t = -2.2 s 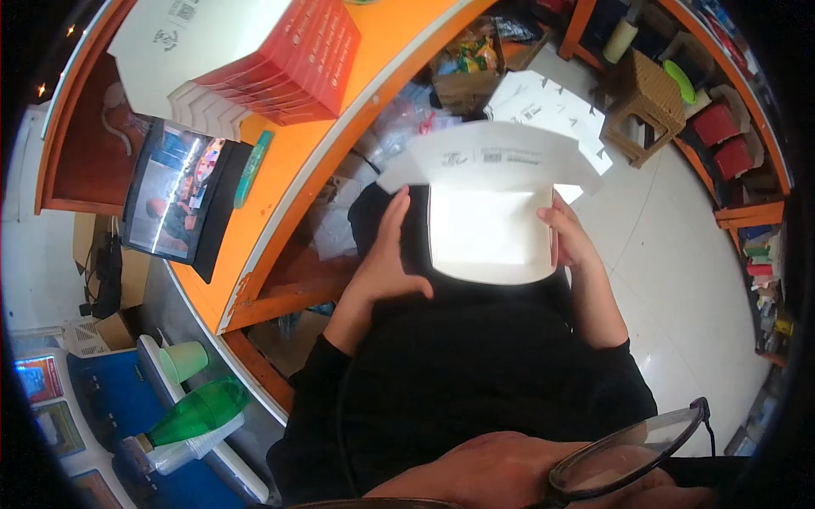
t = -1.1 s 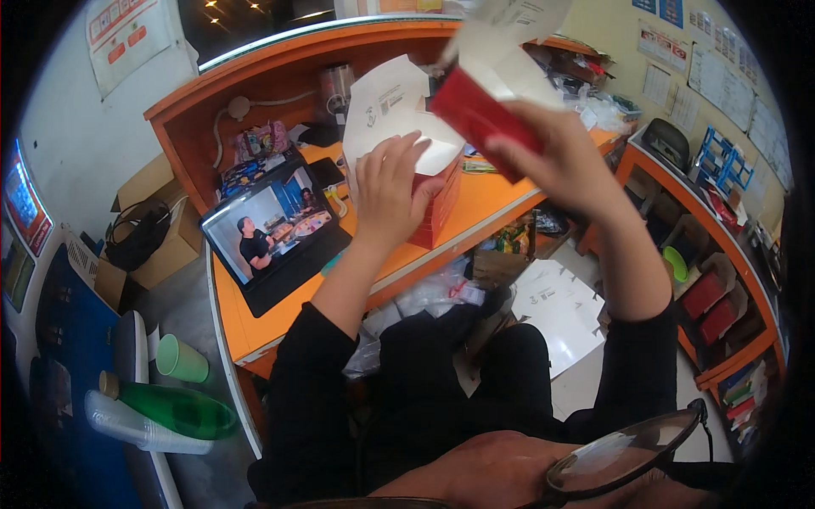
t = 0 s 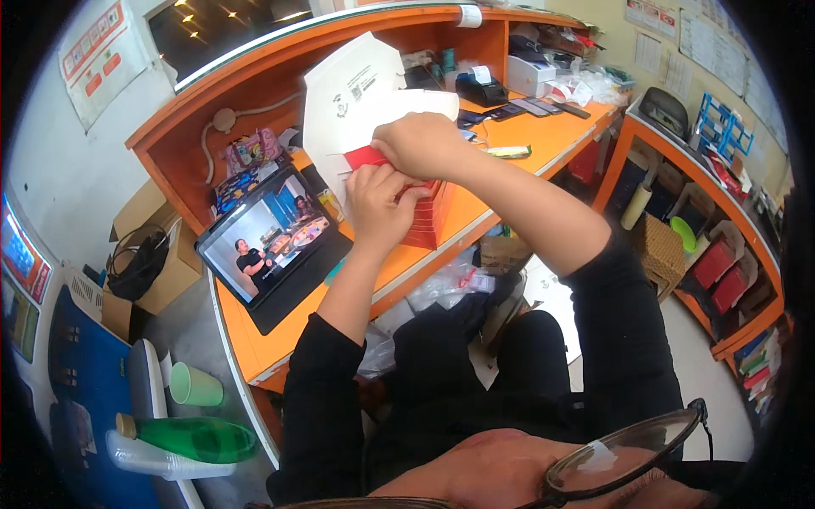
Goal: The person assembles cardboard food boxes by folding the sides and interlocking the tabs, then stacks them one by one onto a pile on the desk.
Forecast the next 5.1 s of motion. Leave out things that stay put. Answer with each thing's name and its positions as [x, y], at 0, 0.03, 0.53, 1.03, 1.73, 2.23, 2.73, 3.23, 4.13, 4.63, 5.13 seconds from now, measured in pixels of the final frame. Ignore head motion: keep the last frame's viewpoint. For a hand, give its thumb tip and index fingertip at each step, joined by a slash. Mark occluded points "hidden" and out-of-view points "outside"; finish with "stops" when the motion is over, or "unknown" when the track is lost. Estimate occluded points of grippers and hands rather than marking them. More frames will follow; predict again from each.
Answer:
red and white cardboard food box: [376, 112] [376, 111] [392, 119] [389, 126] stops
red and white cardboard food box: [550, 295] [550, 295] [550, 295] [550, 295] [587, 292] [592, 278] [525, 317] [538, 292] [596, 281] [543, 293] [553, 286]
left hand: [424, 190]/[419, 186] [424, 191]/[419, 187] [413, 190]/[411, 184] [445, 327]/[446, 302] [444, 383]/[407, 339] [445, 381]/[407, 338] [499, 369]/[503, 345] [464, 322]/[468, 325] [487, 327]/[486, 329] [481, 304]/[497, 306] [504, 321]/[516, 320]
right hand: [379, 148]/[387, 146] [377, 146]/[386, 146] [365, 176]/[387, 168] [535, 276]/[540, 255] [544, 337]/[554, 317] [569, 315]/[566, 314] [503, 366]/[497, 359] [530, 338]/[533, 320] [578, 273]/[569, 270] [515, 360]/[508, 333] [516, 337]/[520, 314]

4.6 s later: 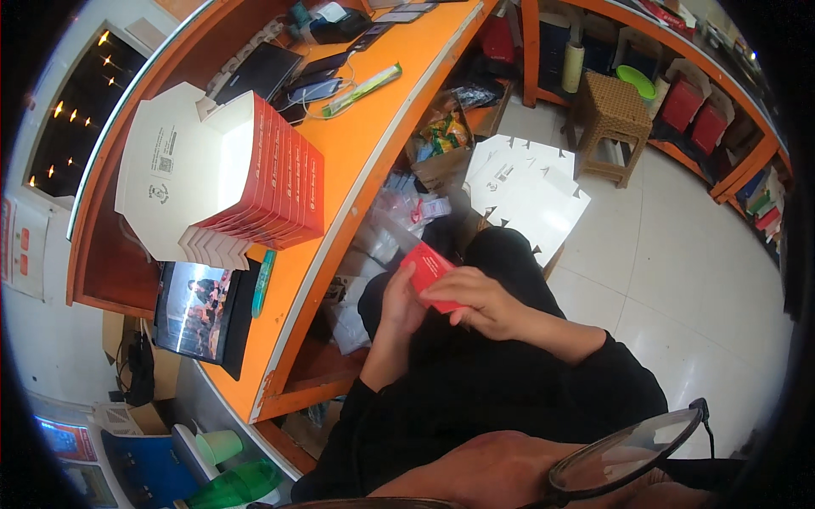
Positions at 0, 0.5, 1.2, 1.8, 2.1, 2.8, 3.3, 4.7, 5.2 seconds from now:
red and white cardboard food box: [423, 265] [431, 254] [458, 289] [439, 293] [442, 310] [450, 320] [452, 286] [149, 150] [185, 168]
left hand: [406, 261]/[427, 254] [439, 269]/[456, 260] [469, 325]/[469, 315] [466, 315]/[467, 298] [389, 291]/[384, 279] [407, 315]/[404, 318] [435, 349]/[394, 280] [255, 201]/[245, 198] [255, 208]/[243, 210]
right hand: [447, 325]/[427, 300] [455, 285]/[449, 258] [483, 301]/[477, 295] [469, 308]/[480, 267] [487, 321]/[477, 275] [494, 328]/[482, 289] [493, 276]/[486, 253] [158, 180]/[159, 150] [223, 194]/[216, 184]

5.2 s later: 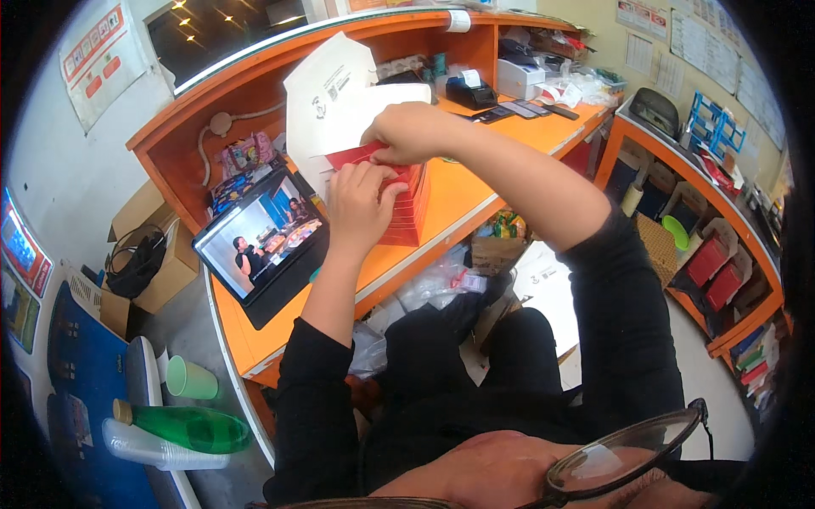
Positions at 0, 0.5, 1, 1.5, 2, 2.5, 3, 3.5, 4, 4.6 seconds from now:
red and white cardboard food box: [548, 290] [548, 290] [548, 290] [559, 305] [552, 306] [498, 304] [479, 303] [468, 316] [490, 315] [501, 308]
left hand: [399, 185]/[388, 180] [389, 186]/[387, 183] [426, 284]/[426, 270] [438, 387]/[406, 338] [439, 383]/[408, 334] [488, 357]/[489, 322] [447, 327]/[450, 332] [467, 340]/[469, 342] [478, 328]/[478, 328] [472, 325]/[472, 326]
right hand: [379, 158]/[371, 148] [355, 167]/[374, 167] [523, 225]/[527, 205] [538, 337]/[544, 326] [549, 322]/[549, 324] [512, 347]/[508, 344] [511, 326]/[516, 318] [488, 342]/[492, 338] [510, 324]/[517, 319] [539, 298]/[547, 291]

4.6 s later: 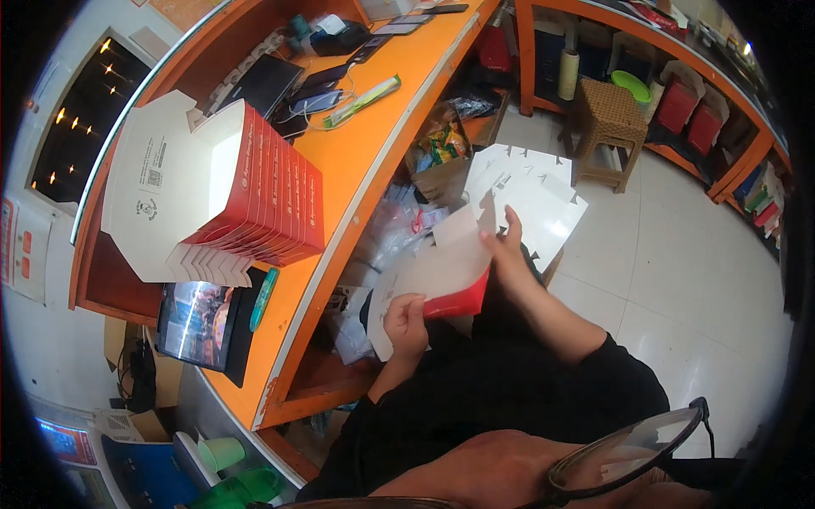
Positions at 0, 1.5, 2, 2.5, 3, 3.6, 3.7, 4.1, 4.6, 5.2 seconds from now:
red and white cardboard food box: [439, 271] [431, 250] [461, 291] [473, 297] [439, 280] [436, 310] [436, 315] [432, 318] [451, 323] [447, 292]
left hand: [418, 300]/[420, 299] [447, 282]/[457, 273] [448, 316]/[458, 321] [461, 326]/[467, 327] [452, 312]/[454, 306] [403, 298]/[395, 283] [394, 299]/[381, 284] [374, 301]/[361, 288] [417, 329]/[415, 336] [420, 351]/[390, 294]
right hand: [485, 236]/[495, 220] [465, 296]/[453, 271] [478, 295]/[474, 266] [483, 297]/[481, 290] [474, 297]/[477, 271] [493, 316]/[475, 276] [491, 317]/[473, 278] [495, 315]/[470, 277] [482, 315]/[473, 292] [487, 278]/[473, 265]

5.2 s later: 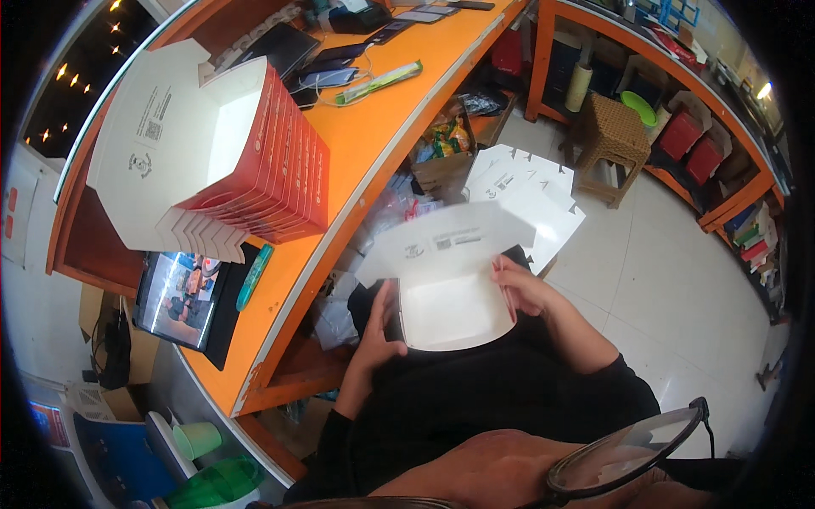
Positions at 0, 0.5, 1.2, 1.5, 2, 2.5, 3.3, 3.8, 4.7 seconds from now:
red and white cardboard food box: [450, 286] [434, 257] [331, 198] [193, 106] [155, 135] [163, 139] [185, 177] stops
left hand: [415, 345]/[387, 282] [431, 343]/[377, 269] [424, 276]/[291, 234] [307, 189]/[201, 173] [250, 168]/[232, 170] [245, 177]/[236, 174] [395, 279]/[369, 254] [401, 322]/[388, 293] [427, 343]/[391, 297]
right hand: [491, 276]/[475, 262] [513, 264]/[480, 237] [434, 256]/[430, 153] [257, 169]/[240, 122] [193, 143]/[182, 127] [194, 172]/[207, 157] outside [530, 461]/[483, 505] [512, 246]/[514, 225]

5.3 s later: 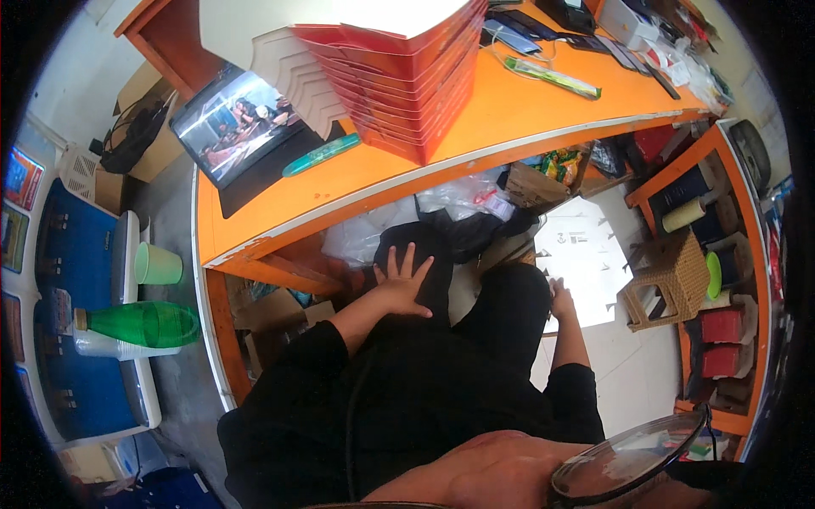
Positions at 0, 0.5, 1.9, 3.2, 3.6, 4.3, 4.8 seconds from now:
red and white cardboard food box: [576, 274] [575, 255] [442, 269] [495, 247] [501, 305] [486, 290] [490, 294]
left hand: [427, 318]/[428, 259] [428, 319]/[430, 258] [472, 291]/[478, 290] [507, 284]/[521, 283] [481, 310]/[484, 314] [481, 321]/[484, 320] [461, 278]/[463, 248]
right hand: [545, 289]/[554, 277] [578, 276]/[576, 277] [486, 298]/[491, 284] [513, 306]/[525, 278] [539, 300]/[553, 278] [518, 315]/[531, 301] [518, 336]/[532, 307]

